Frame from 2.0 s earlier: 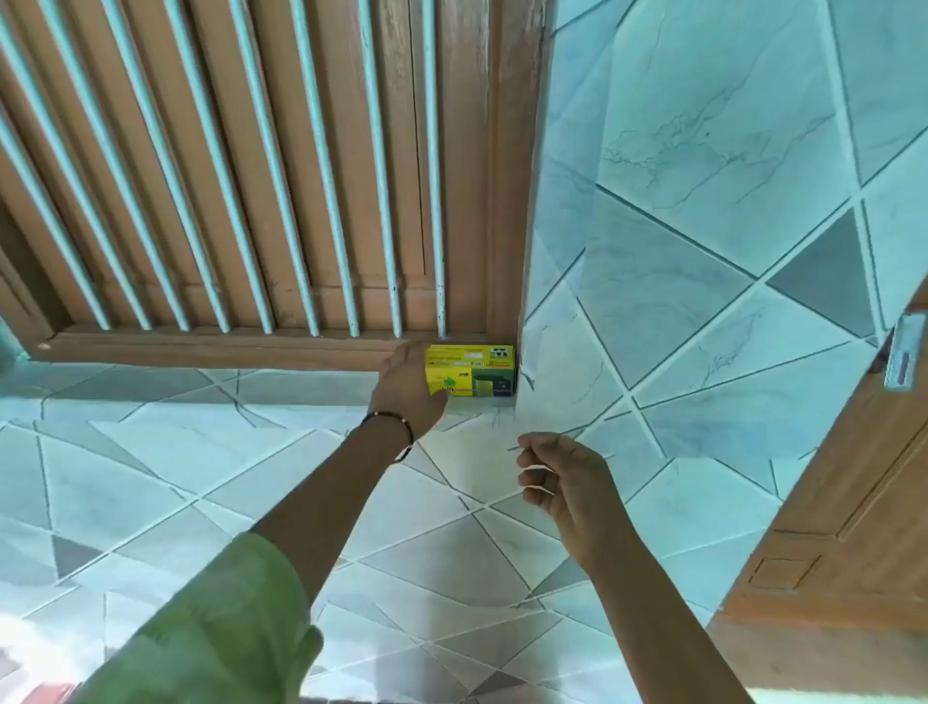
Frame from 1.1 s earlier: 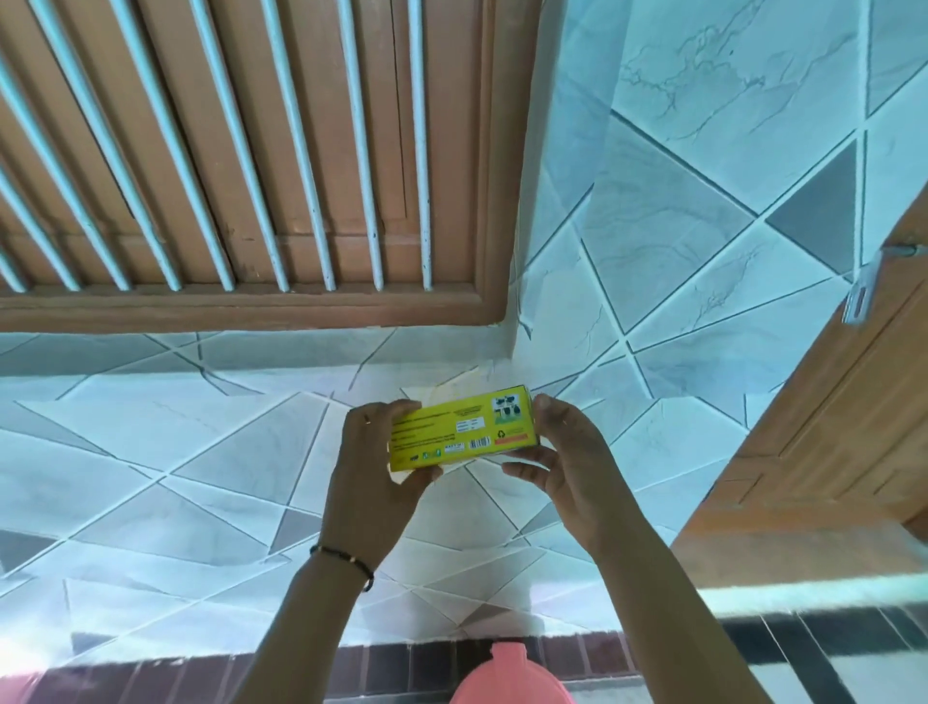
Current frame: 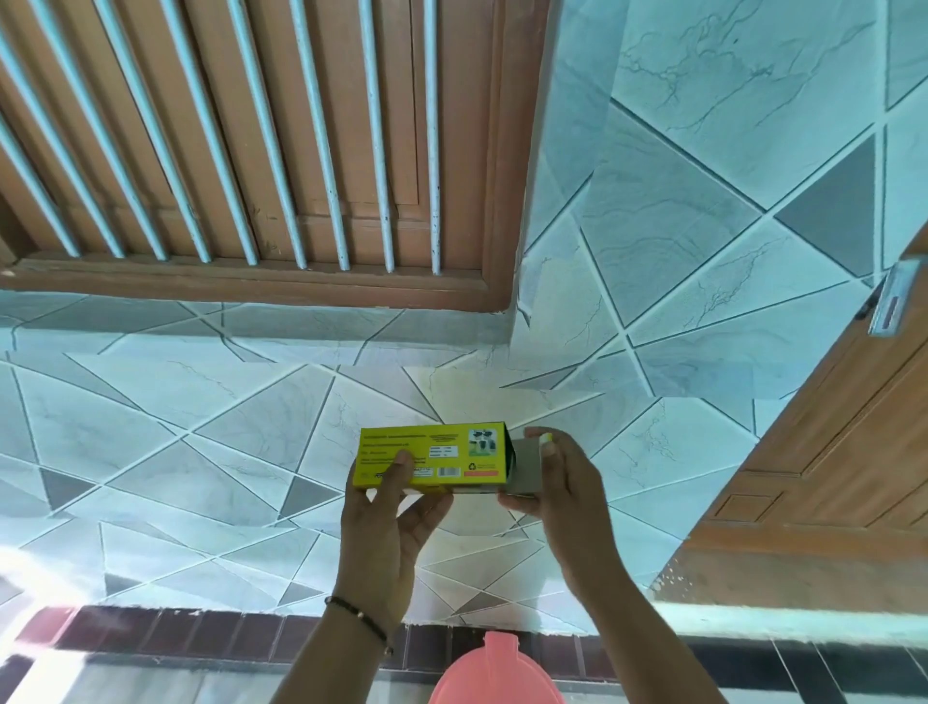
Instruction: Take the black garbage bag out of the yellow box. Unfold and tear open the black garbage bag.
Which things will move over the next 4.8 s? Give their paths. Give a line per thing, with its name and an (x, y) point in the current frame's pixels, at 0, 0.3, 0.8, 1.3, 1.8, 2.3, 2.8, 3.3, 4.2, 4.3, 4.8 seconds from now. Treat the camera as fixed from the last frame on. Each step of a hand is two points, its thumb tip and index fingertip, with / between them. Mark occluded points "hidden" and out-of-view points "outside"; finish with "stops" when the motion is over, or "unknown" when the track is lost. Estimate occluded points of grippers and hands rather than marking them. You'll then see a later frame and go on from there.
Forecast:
yellow cardboard box: (432, 457) (432, 455) (428, 455) (449, 449) (446, 442) (419, 404) (398, 294) (392, 303) stops
roll of black garbage bags: hidden hidden hidden hidden hidden (499, 440) (515, 395) (503, 401) (503, 538) (501, 538) (560, 549)
left hand: (414, 456)/(402, 440) (405, 455)/(408, 443) (404, 454)/(398, 435) (445, 437)/(406, 383) (433, 430)/(408, 378) (406, 394)/(386, 366) (396, 288)/(381, 286) (383, 296)/(326, 284) (492, 509)/(494, 503) (488, 504)/(492, 509) (450, 496)/(460, 508)
right hand: (544, 445)/(521, 437) (529, 466)/(514, 420) (500, 462)/(498, 474) (491, 523)/(477, 484) (475, 499)/(468, 474) (501, 462)/(501, 454) (546, 443)/(541, 426) (536, 449)/(529, 433) (497, 500)/(490, 504) (496, 507)/(486, 505) (539, 529)/(496, 503)

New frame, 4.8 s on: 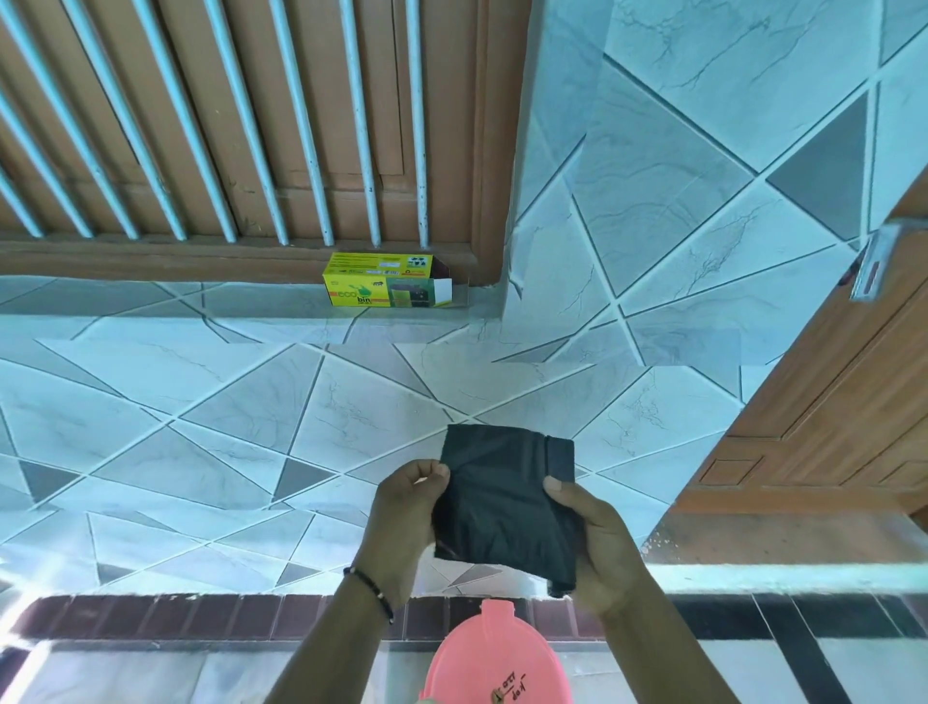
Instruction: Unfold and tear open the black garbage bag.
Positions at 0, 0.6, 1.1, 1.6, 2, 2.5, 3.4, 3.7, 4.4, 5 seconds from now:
roll of black garbage bags: (558, 515) (596, 488) (532, 521) (568, 492) (618, 489) (551, 492) (551, 498) (578, 501) (606, 518) (544, 521)
single black garbage bag: (493, 498) (490, 484) (474, 539) (478, 496) (474, 491) (484, 585) (518, 555) (510, 517) (482, 512) (484, 604)
left hand: (447, 470)/(458, 480) (404, 448)/(413, 467) (494, 505)/(496, 498) (425, 480)/(428, 478) (373, 461)/(368, 470) (517, 539)/(468, 427) (505, 498)/(492, 527) (474, 496)/(458, 526) (392, 493)/(383, 521) (510, 472)/(510, 462)
right hand: (539, 496)/(494, 474) (579, 494)/(541, 464) (504, 502)/(486, 481) (549, 503)/(514, 467) (609, 484)/(566, 452) (534, 471)/(524, 468) (528, 489)/(508, 488) (555, 500)/(526, 480) (573, 475)/(552, 475) (509, 457)/(495, 467)

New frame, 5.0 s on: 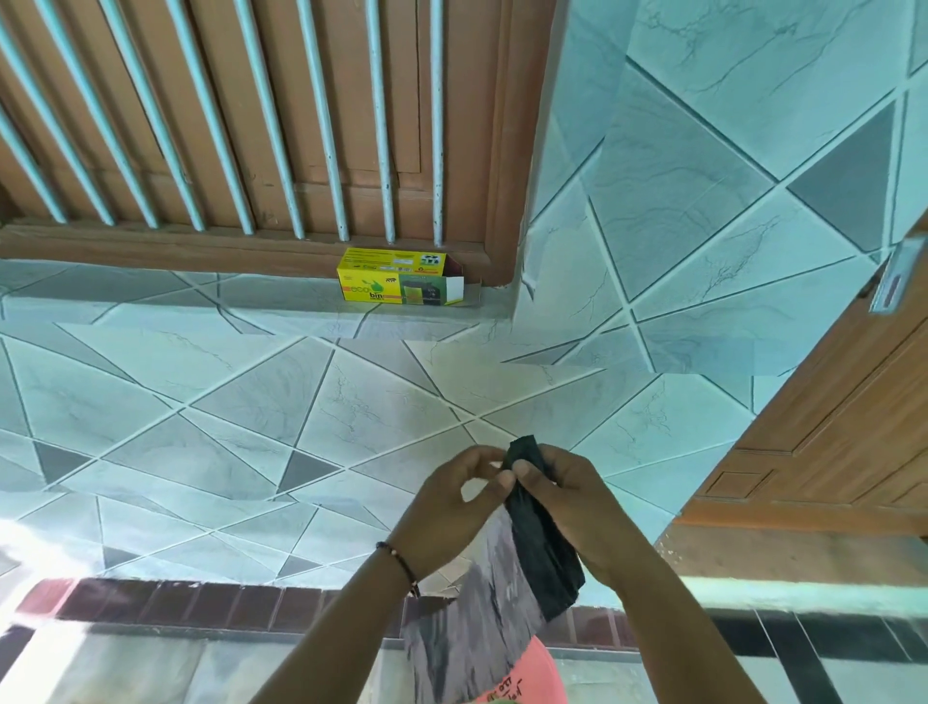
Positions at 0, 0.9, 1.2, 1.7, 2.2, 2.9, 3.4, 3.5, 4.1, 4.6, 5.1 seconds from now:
yellow cardboard box: (392, 276) (392, 276) (392, 276) (392, 276) (392, 276) (396, 272) (402, 278) (406, 286) (447, 370) (471, 397) (464, 405)
roll of black garbage bags: (548, 523) (542, 500) (626, 469) (522, 439) (495, 412) (504, 345) (519, 337) (536, 313) (520, 367) hidden hidden
single black garbage bag: (486, 602) (494, 587) (423, 566) (466, 577) (452, 509) (376, 404) (325, 398) (336, 396) (406, 473) (439, 518) (428, 547)
left hand: (516, 472)/(516, 462) (477, 449)/(481, 486) (398, 446)/(408, 482) (493, 455)/(498, 460) (460, 407)/(454, 385) (411, 285)/(374, 239) (398, 294)/(377, 244) (404, 307)/(380, 253) (449, 401)/(424, 350) (470, 438)/(445, 396) (464, 445)/(434, 394)
right hand: (516, 456)/(501, 466) (536, 432)/(527, 465) (640, 415)/(626, 435) (558, 427)/(544, 425) (538, 425)/(535, 409) (542, 351)/(541, 343) (555, 348)/(556, 339) (573, 330)/(575, 317) (546, 376)/(578, 341) (572, 376)/(579, 341) (532, 398)/(542, 348)

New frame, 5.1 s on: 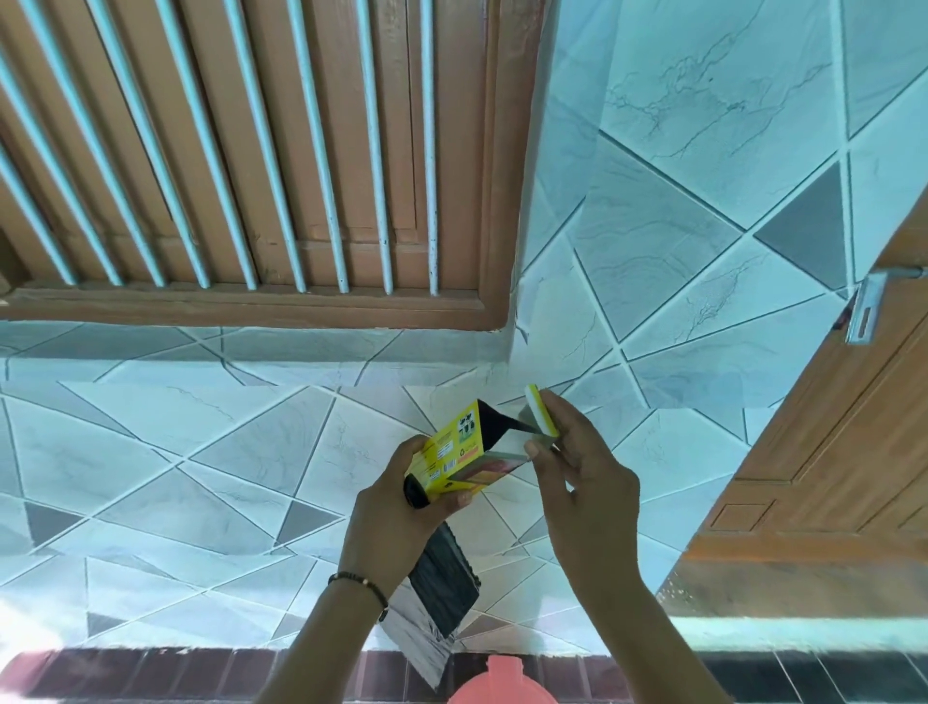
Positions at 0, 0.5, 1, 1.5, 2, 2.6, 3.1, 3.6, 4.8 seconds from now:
yellow cardboard box: (467, 451) (472, 454) (457, 449) (434, 423) (424, 331) (456, 330) stops
single black garbage bag: (435, 598) (429, 605) (419, 591) (392, 566) (359, 481) (388, 437) (424, 463) (508, 558) outside
left hand: (468, 490)/(436, 440) (475, 492)/(443, 439) (462, 483)/(432, 432) (440, 453)/(400, 396) (397, 340)/(379, 319) (402, 330)/(403, 325) (409, 393)/(407, 387) (495, 552)/(497, 544) outside
right hand: (532, 442)/(539, 394) (524, 449)/(525, 420) (505, 447)/(503, 420) (471, 436)/(471, 396) (452, 360)/(461, 321) (460, 372)/(464, 349) (437, 481)/(437, 467) (530, 611)/(532, 600) outside

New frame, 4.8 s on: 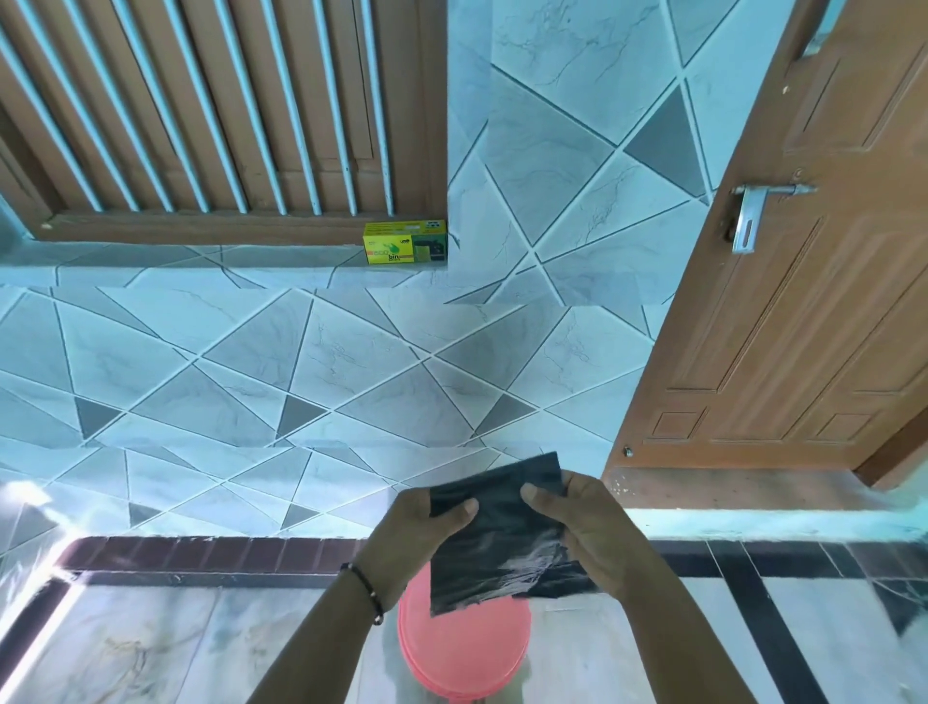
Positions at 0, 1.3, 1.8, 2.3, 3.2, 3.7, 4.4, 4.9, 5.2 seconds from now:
single black garbage bag: (497, 537) (403, 577) (431, 575) (418, 561) (450, 534) (457, 550) (423, 614) (427, 612) (419, 600)
left hand: (485, 500)/(489, 494) (402, 507)/(408, 505) (399, 511)/(412, 509) (400, 506)/(416, 505) (398, 525)/(373, 558) (445, 537)/(424, 556) (451, 537)/(401, 549) (423, 512)/(424, 536) (428, 525)/(418, 530)
right hand: (519, 492)/(508, 485) (460, 506)/(454, 511) (446, 510)/(446, 523) (452, 502)/(467, 514) (535, 479)/(528, 483) (474, 484)/(478, 483) (444, 522)/(446, 535) (444, 516)/(457, 540) (442, 530)/(432, 524)

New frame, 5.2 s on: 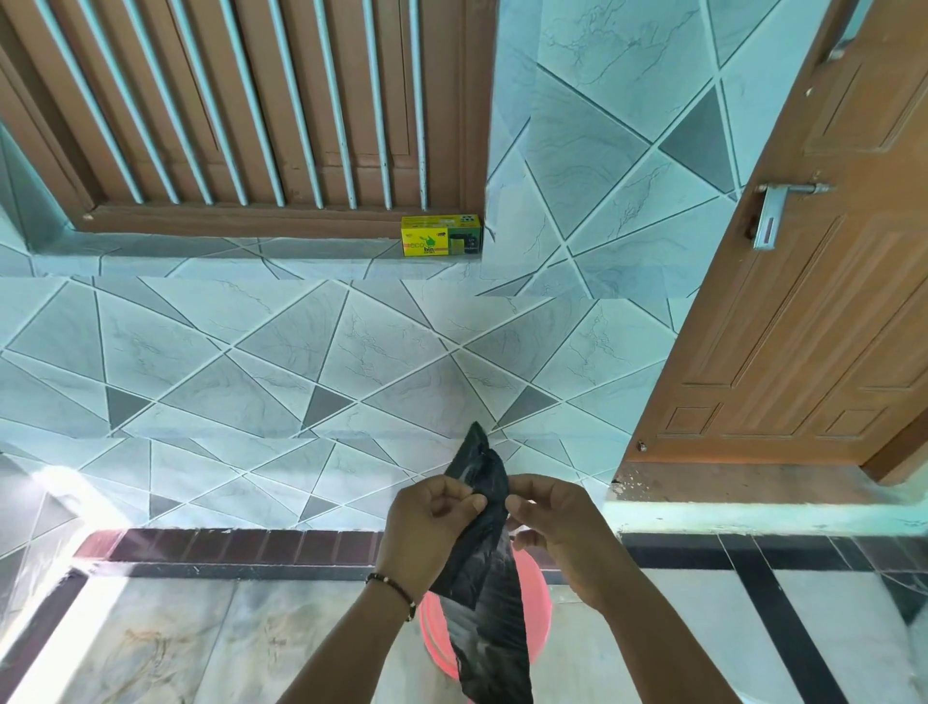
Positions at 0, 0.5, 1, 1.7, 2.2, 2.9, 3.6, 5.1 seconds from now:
single black garbage bag: (483, 566) (506, 574) (520, 571) (482, 569) (509, 500) (504, 540) (508, 560) (493, 498)
left hand: (486, 497)/(477, 502) (495, 483)/(496, 511) (469, 479)/(480, 485) (501, 500)/(506, 513) (424, 473)/(437, 477) (439, 527)/(438, 535) (485, 460)/(472, 481) (329, 448)/(345, 437)
right hand: (501, 501)/(491, 496) (506, 501)/(496, 502) (517, 500)/(501, 482) (513, 489)/(512, 512) (582, 473)/(568, 471) (614, 452)/(606, 447) (533, 414)/(526, 432) (629, 476)/(611, 474)

